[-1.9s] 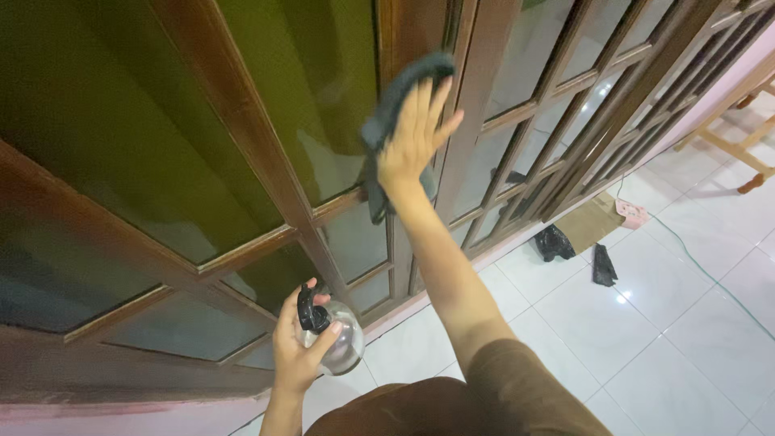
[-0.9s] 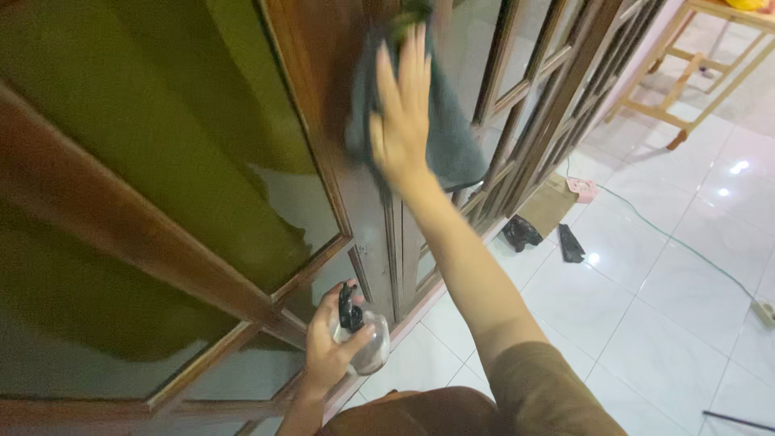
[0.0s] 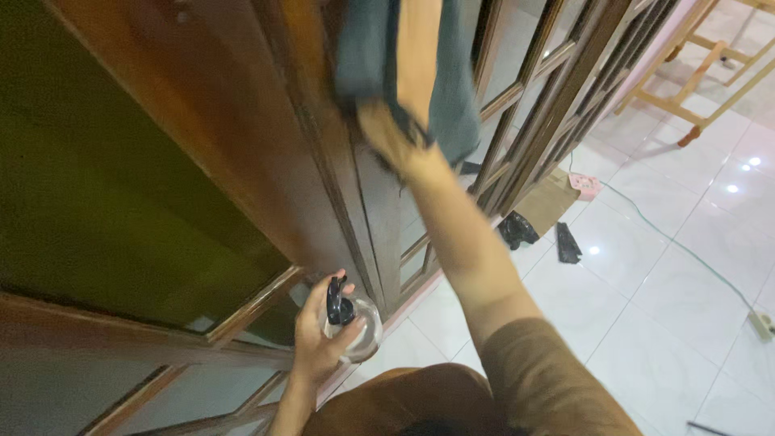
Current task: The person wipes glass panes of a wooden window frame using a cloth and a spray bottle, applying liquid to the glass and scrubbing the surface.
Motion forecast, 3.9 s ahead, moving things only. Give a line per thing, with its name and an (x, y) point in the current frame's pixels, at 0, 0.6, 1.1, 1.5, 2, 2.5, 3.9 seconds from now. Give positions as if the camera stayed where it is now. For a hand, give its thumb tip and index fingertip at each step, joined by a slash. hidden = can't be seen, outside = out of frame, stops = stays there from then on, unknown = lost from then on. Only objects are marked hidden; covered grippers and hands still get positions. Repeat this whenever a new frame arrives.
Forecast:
gray and lime green cleaning cloth: (406, 75) (364, 103) (390, 75) (389, 181) (361, 172) hidden (449, 24)
clear spray bottle with black trigger: (351, 323) (348, 334) (347, 333) (345, 334) (345, 338) (346, 337) (395, 310)
left hand: (360, 327)/(338, 280) (360, 329)/(333, 286) (358, 328)/(331, 286) (355, 330)/(328, 290) (355, 330)/(327, 291) (359, 329)/(331, 288) (410, 309)/(390, 265)
right hand: (391, 91)/(417, 53) (338, 99)/(322, 58) (347, 20)/outside (372, 171)/(387, 146) (337, 169)/(332, 141) unknown

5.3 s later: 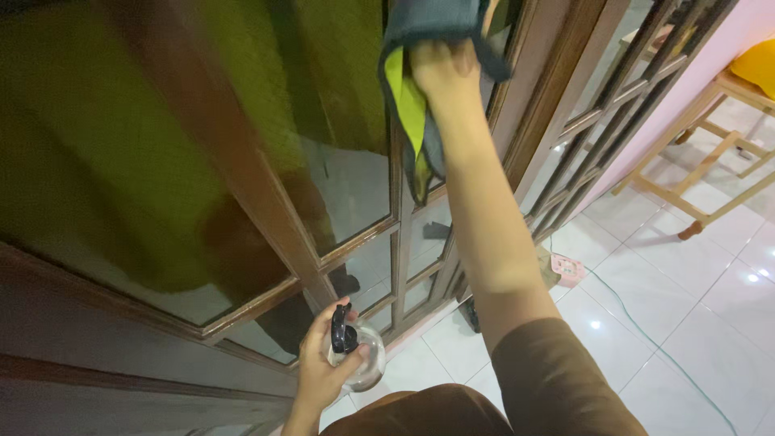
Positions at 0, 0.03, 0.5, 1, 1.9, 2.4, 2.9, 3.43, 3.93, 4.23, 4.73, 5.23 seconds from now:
gray and lime green cleaning cloth: (434, 75) (425, 85) (411, 204) (449, 87) (401, 239) (426, 203) (451, 165) (455, 147) (451, 128) (449, 116) (445, 93) (430, 187)
clear spray bottle with black trigger: (356, 350) (355, 350) (353, 353) (356, 355) (354, 351) (360, 350) (382, 345) (395, 347) (375, 359) (344, 371) (301, 395) (299, 403)
left hand: (367, 349)/(344, 303) (366, 349)/(344, 303) (362, 344)/(338, 303) (366, 346)/(343, 303) (364, 346)/(337, 305) (370, 344)/(344, 302) (394, 339)/(372, 297) (406, 341)/(380, 302) (388, 352)/(361, 309) (359, 364)/(330, 321) (311, 387)/(289, 346) (308, 396)/(287, 351)
right hand: (421, 26)/outside (421, 26)/outside (402, 172)/(411, 148) (434, 21)/outside (407, 225)/(409, 202) unknown

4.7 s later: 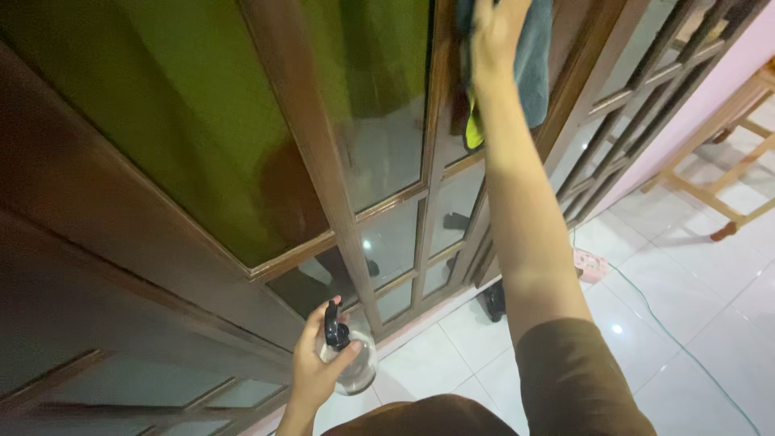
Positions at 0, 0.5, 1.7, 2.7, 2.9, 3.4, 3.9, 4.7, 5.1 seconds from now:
gray and lime green cleaning cloth: (506, 67) (479, 163) (387, 279) (390, 276) (372, 281) (443, 233) (427, 247) (438, 238) (441, 224)
clear spray bottle with black trigger: (346, 351) (344, 358) (301, 409) (304, 396) (311, 397) (326, 382) (351, 350) (356, 328) (345, 336)
left hand: (356, 344)/(335, 305) (353, 352)/(333, 310) (313, 403)/(288, 360) (316, 391)/(295, 347) (324, 392)/(304, 348) (337, 377)/(319, 333) (361, 346)/(341, 305) (365, 327)/(342, 290) (356, 330)/(332, 292)
right hand: (487, 7)/outside (467, 142)/(494, 115) (371, 280)/(399, 262) (388, 261)/(392, 257) (378, 266)/(372, 259) (456, 228)/(441, 215) (415, 232)/(416, 225) (428, 229)/(435, 220) (435, 225)/(449, 205)

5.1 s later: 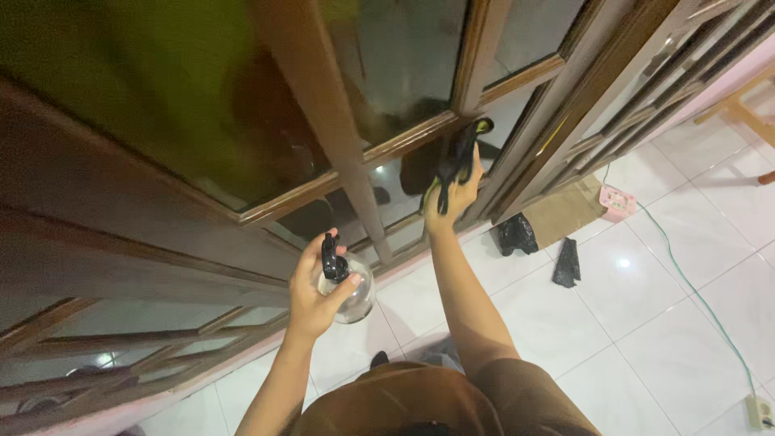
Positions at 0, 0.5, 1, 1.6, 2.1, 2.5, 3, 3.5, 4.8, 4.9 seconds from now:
gray and lime green cleaning cloth: (457, 163) (363, 169) (340, 134) (380, 117) (384, 131) (366, 150) (348, 167) outside (305, 164) (334, 181)
clear spray bottle with black trigger: (345, 283) (328, 282) (310, 258) (300, 231) (302, 239) (289, 252) (281, 261) (285, 260) (256, 282) (264, 283)
left hand: (357, 277)/(331, 237) (343, 278)/(315, 230) (331, 248)/(296, 194) (325, 215)/(277, 142) (324, 223)/(279, 174) (310, 244)/(254, 179) (299, 252)/(246, 192) (303, 250)/(254, 193) (269, 274)/(218, 220) (277, 274)/(228, 218)
right hand: (449, 164)/(467, 141) (345, 170)/(332, 138) (287, 158)/(288, 93) (351, 108)/(366, 61) (345, 128)/(347, 89) unknown

